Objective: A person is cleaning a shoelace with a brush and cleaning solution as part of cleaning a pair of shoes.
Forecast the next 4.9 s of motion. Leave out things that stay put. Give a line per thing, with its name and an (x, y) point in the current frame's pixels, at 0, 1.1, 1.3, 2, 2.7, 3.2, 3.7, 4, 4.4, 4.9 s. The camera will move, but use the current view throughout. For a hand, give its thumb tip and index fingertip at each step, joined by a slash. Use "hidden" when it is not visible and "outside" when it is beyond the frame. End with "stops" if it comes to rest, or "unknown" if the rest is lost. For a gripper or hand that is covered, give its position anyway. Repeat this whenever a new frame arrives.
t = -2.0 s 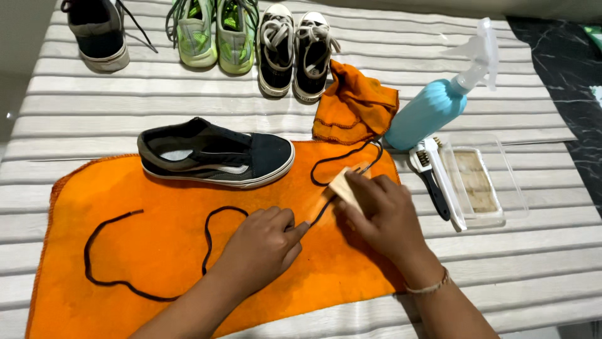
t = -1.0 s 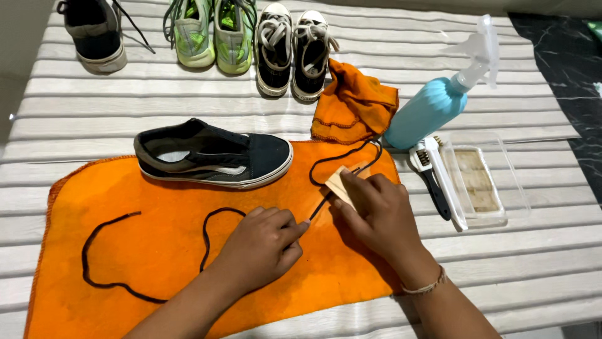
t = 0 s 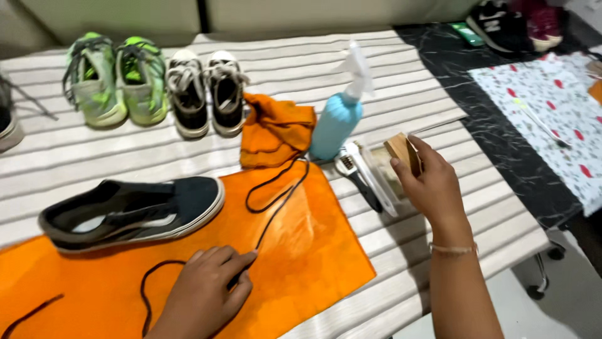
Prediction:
wooden scrub brush: (403, 154) (394, 154) (375, 152) (267, 247) (276, 245) (284, 221) (269, 254) (284, 232) (272, 253) (281, 221)
loose black shoelace: (256, 250) (249, 248) (257, 245) (249, 262) (252, 258) (255, 255) (251, 261) (254, 256) (251, 264) (255, 256)
left hand: (245, 275)/(256, 256) (232, 268)/(247, 249) (248, 266)/(257, 249) (248, 272)/(254, 265) stops
right hand: (396, 161)/(409, 138) (398, 165)/(397, 144) (367, 162)/(372, 135) (268, 262)/(256, 232) (273, 261)/(262, 227) (276, 234)/(277, 203) (262, 272)/(254, 238) (276, 249)/(275, 214) (265, 274)/(257, 237) (274, 235)/(275, 202)

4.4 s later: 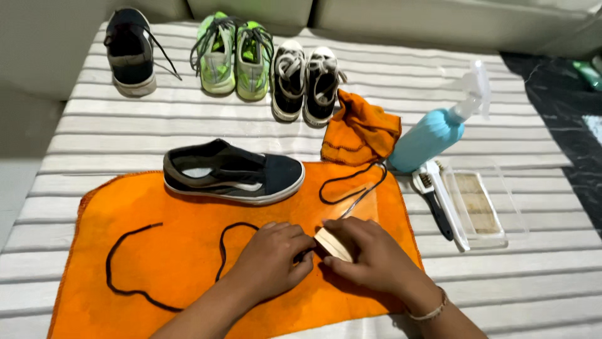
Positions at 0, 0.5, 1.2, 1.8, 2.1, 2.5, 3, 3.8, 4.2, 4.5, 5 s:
wooden scrub brush: (335, 244) (348, 216) (353, 211) (353, 212) (348, 217) (354, 213) (334, 242) (351, 220) (349, 218) (358, 206) (335, 242)
left hand: (309, 255)/(312, 252) (308, 255)/(314, 251) (306, 254)/(304, 256) stops
right hand: (325, 260)/(323, 224) (340, 227)/(346, 197) (343, 222)/(350, 191) (344, 223)/(350, 192) (339, 227)/(343, 199) (345, 224)/(354, 191) (324, 257)/(320, 222) (341, 232)/(343, 199) (344, 231)/(342, 199) (352, 222)/(348, 195) (330, 258)/(317, 227)

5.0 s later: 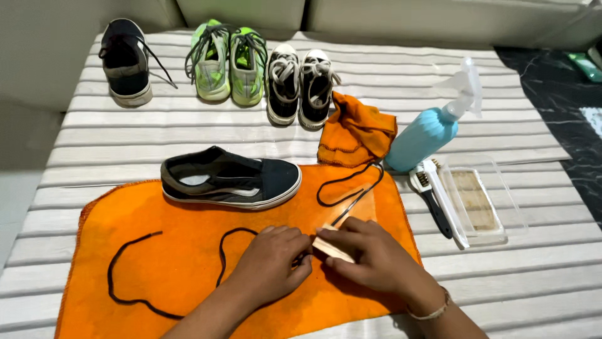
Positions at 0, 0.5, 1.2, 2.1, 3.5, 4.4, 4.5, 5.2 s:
wooden scrub brush: (333, 246) (348, 224) (339, 236) (346, 228) (491, 184) (322, 241) (330, 231) (352, 218)
left hand: (308, 258)/(302, 259) (308, 259)/(299, 262) (307, 258)/(303, 262) (304, 261)/(297, 265) (315, 269)/(298, 267) (294, 269)/(287, 269) (300, 260)/(296, 261) (301, 256)/(293, 262)
right hand: (328, 262)/(315, 231) (342, 233)/(339, 205) (332, 247)/(322, 223) (341, 240)/(334, 211) (480, 196)/(493, 170) (323, 258)/(318, 227) (330, 244)/(329, 217) (349, 229)/(349, 200)

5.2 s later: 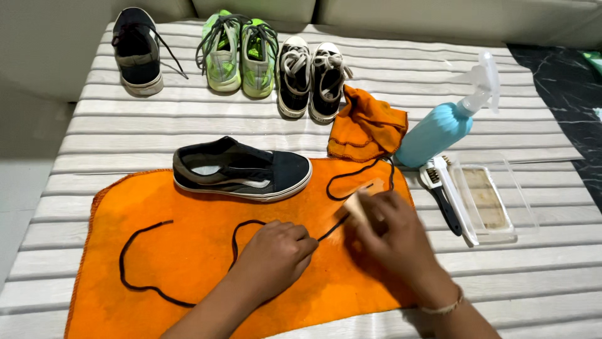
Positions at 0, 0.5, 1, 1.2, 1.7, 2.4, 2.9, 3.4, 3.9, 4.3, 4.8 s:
wooden scrub brush: (361, 211) (330, 246) (343, 227) (322, 252) (343, 224) (330, 235) (356, 205) (348, 218) (323, 245) (328, 237) (348, 211)
loose black shoelace: (318, 241) (310, 244) (305, 250) (303, 248) (313, 238) (313, 235) (310, 243) stops
left hand: (309, 248)/(301, 254) (302, 252)/(296, 255) (293, 258)/(287, 259) (296, 256)/(288, 258) (308, 248)/(301, 251) (303, 248)/(300, 247) (300, 243)/(293, 249) (300, 244)/(293, 247) (300, 248)/(296, 246) (304, 247)/(293, 248) (298, 246)/(291, 246)
right hand: (358, 222)/(358, 193) (325, 260)/(320, 229) (336, 238)/(340, 210) (316, 264)/(315, 232) (337, 234)/(338, 207) (326, 246)/(321, 216) (351, 216)/(355, 185) (341, 228)/(343, 200) (317, 257)/(313, 227) (319, 248)/(318, 217) (339, 224)/(341, 195)

